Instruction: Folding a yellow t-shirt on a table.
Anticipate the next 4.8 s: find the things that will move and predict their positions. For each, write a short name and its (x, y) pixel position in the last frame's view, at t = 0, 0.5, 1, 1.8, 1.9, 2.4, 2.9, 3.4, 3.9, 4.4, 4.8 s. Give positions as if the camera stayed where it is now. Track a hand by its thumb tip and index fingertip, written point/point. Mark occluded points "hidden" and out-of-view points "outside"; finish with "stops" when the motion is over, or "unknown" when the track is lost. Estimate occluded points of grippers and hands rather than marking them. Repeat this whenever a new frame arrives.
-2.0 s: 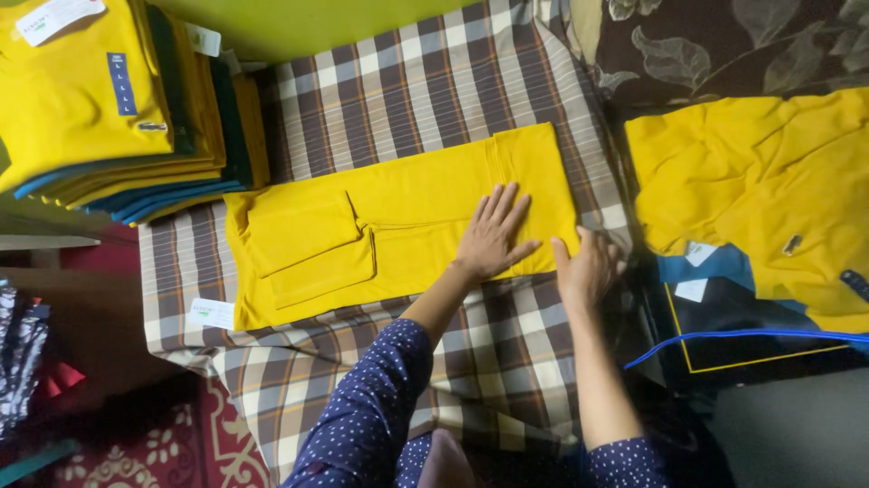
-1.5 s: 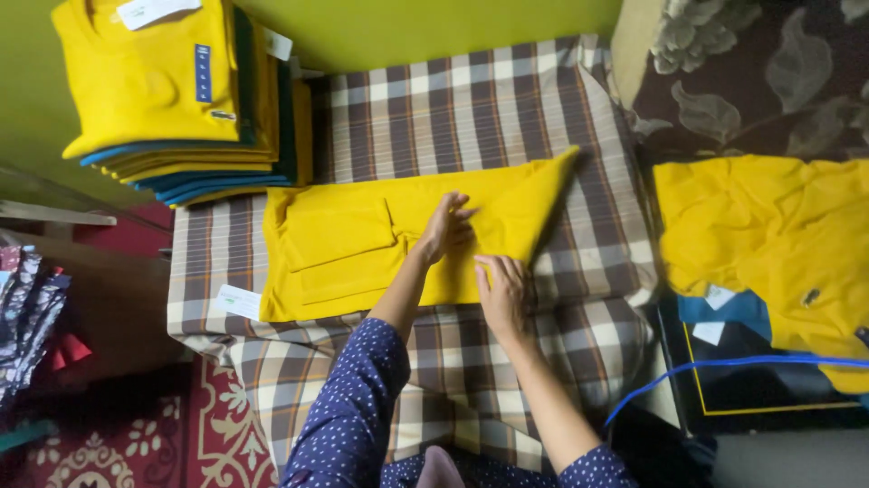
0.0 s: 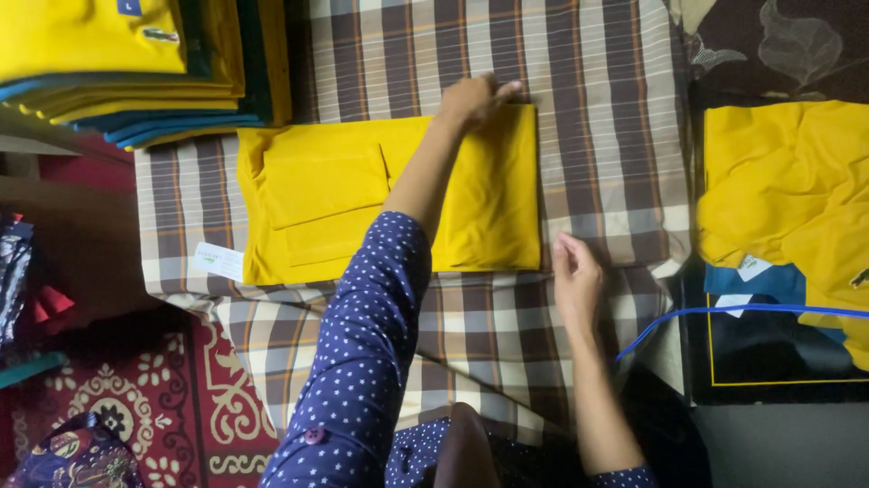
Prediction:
yellow t-shirt with white tag: (391, 194) (428, 197) (445, 192) (446, 200) stops
left hand: (523, 87)/(498, 95) (546, 85)/(552, 65) (505, 98)/(484, 95) (544, 131)/(544, 98) (537, 117)/(527, 82) (377, 181)/(351, 156) (364, 174)/(334, 151) (389, 204)/(364, 173) (435, 196)/(414, 162) (417, 164)/(401, 145) (351, 162)/(314, 146)
right hand: (559, 245)/(558, 234) (585, 223)/(594, 197) (545, 242)/(542, 223) (541, 175)/(557, 142) (517, 196)/(530, 159) (491, 139)/(497, 104) (542, 178)/(561, 145) (493, 194)/(508, 159) (472, 161)/(480, 129) (484, 155)/(488, 129) (480, 157)/(483, 132)

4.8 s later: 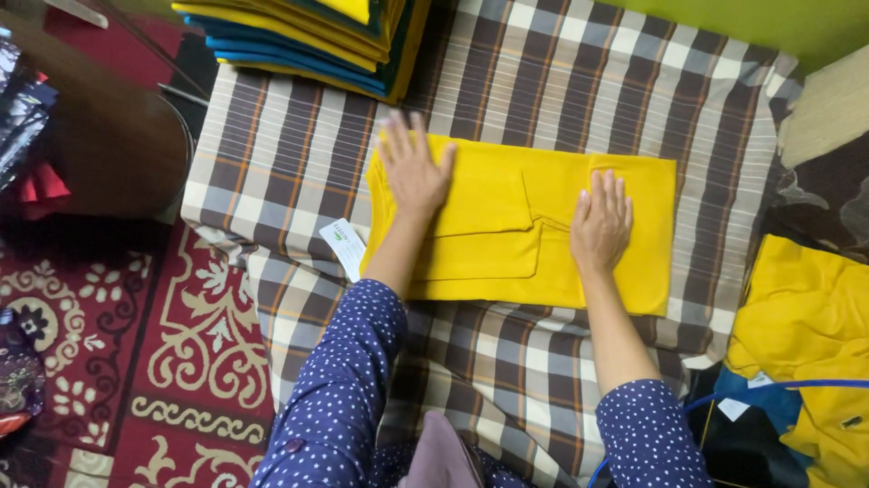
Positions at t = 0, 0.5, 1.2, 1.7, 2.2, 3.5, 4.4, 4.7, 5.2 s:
yellow t-shirt with white tag: (520, 224) (520, 224) (520, 224) (520, 224) (520, 224) (531, 220) (648, 225) (646, 241) (622, 227)
left hand: (458, 150)/(426, 117) (556, 195)/(559, 162) (444, 171)/(421, 136) (442, 175)/(421, 139) (445, 175)/(425, 139) (456, 148)/(440, 163) (692, 166)/(696, 164) (686, 166)/(665, 166) (552, 220)/(529, 226)
right hand: (583, 195)/(594, 173) (584, 192)/(597, 169) (561, 219)/(573, 191) (434, 241)/(443, 203) (576, 189)/(594, 161) (420, 281)/(400, 231) (711, 269)/(700, 247) (694, 290)/(709, 278) (712, 226)/(750, 212)

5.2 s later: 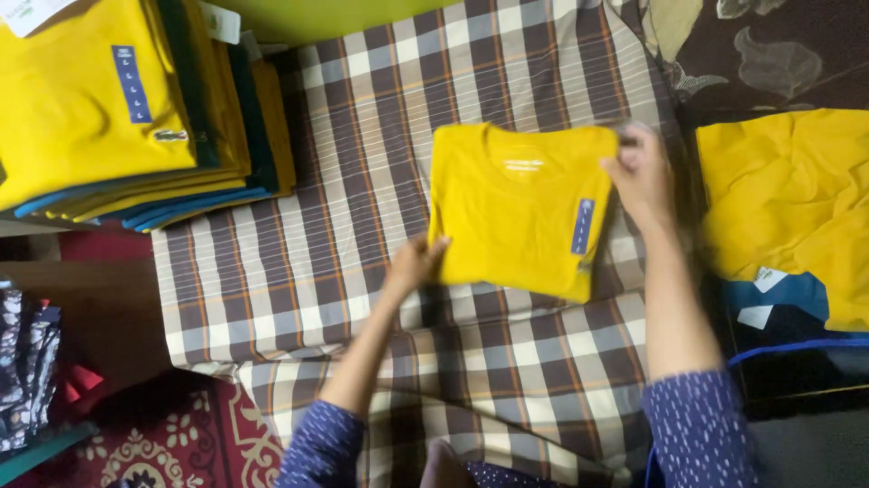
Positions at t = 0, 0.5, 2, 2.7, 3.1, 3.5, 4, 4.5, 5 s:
yellow t-shirt with white tag: (519, 207) (508, 214) (505, 227) stops
left hand: (451, 234)/(443, 246) (433, 234)/(436, 251) (497, 170)/(462, 146) (481, 198)/(452, 168) (445, 255)/(420, 232) (439, 289)/(432, 276) (454, 252)/(432, 227) (519, 211)/(507, 179) (520, 191)/(512, 161)
right hand: (595, 166)/(624, 133) (581, 238)/(590, 247) (526, 192)/(547, 160) (529, 195)/(542, 162) (425, 205)/(425, 172) (413, 200)/(419, 166) (448, 247)/(438, 219) (523, 209)/(532, 178) (542, 185)/(563, 157)

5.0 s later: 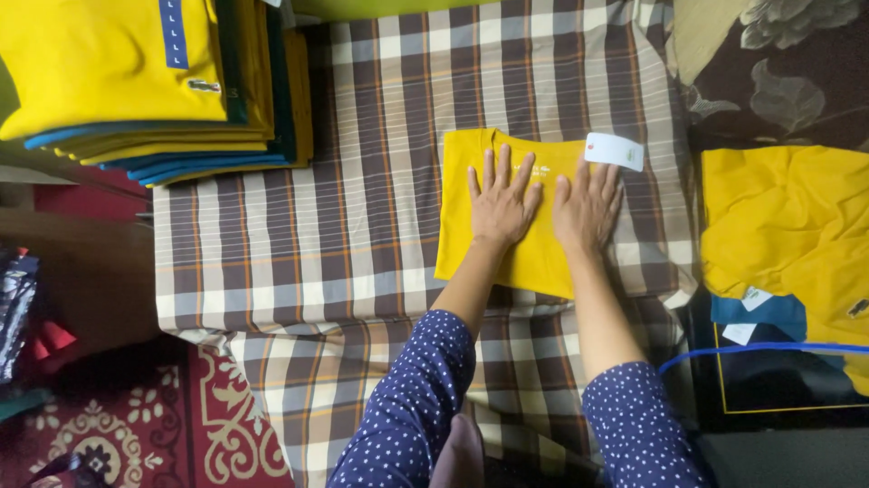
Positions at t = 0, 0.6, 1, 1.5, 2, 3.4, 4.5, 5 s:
left hand: (539, 186)/(533, 156) (532, 208)/(516, 171) (486, 226)/(473, 193) (537, 233)/(513, 190) (535, 174)/(490, 141) (457, 264)/(433, 237) (496, 256)/(479, 224) (533, 233)/(507, 197)
right hand: (561, 182)/(583, 158) (553, 203)/(576, 174) (487, 227)/(493, 196) (539, 225)/(559, 194) (547, 190)/(562, 162) (447, 178)/(449, 146) (536, 237)/(552, 204) (550, 186)/(576, 163)

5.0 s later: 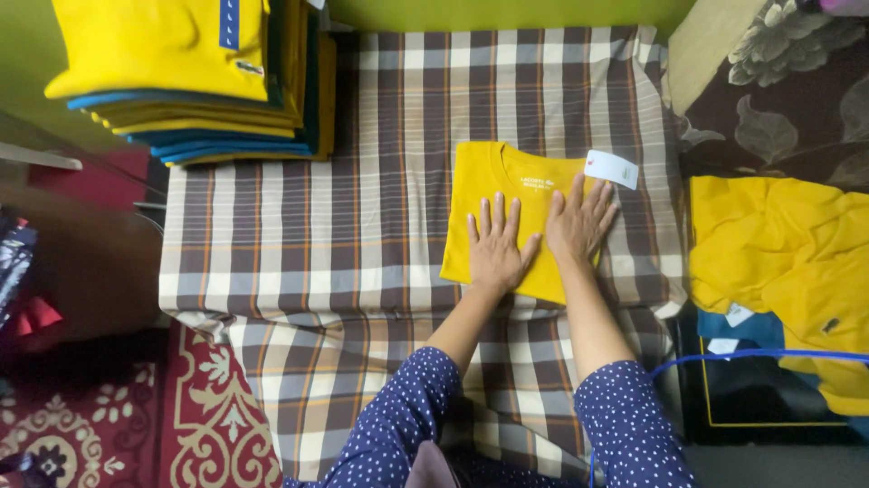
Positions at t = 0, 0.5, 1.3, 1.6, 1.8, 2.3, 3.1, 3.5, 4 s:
left hand: (540, 233)/(517, 199) (547, 175)/(504, 144) (521, 173)/(497, 144) (504, 219)/(485, 185) (494, 232)/(474, 199) (526, 252)/(503, 216) (480, 257)/(467, 225) (462, 256)/(453, 237) (481, 248)/(463, 221)
right hand: (557, 193)/(582, 175) (557, 176)/(590, 167) (560, 186)/(584, 165) (555, 211)/(573, 186) (547, 229)/(565, 204) (536, 239)/(555, 214) (467, 203)/(469, 172) (454, 182)/(458, 153) (483, 236)/(497, 199)

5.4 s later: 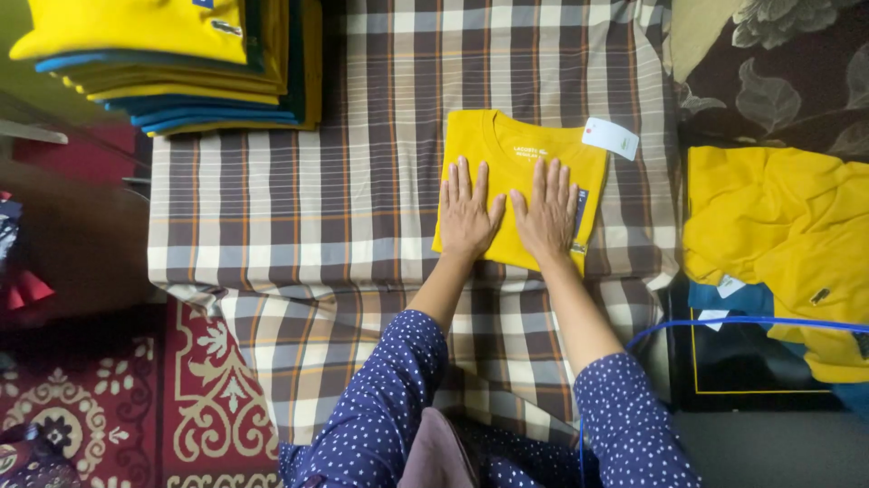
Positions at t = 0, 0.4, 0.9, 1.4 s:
left hand: (504, 198)/(484, 165) (500, 217)/(480, 181) (500, 191)/(476, 160) (471, 163)/(456, 173)
right hand: (511, 195)/(538, 161) (503, 211)/(525, 176) (545, 191)/(569, 165) (570, 185)/(592, 184)

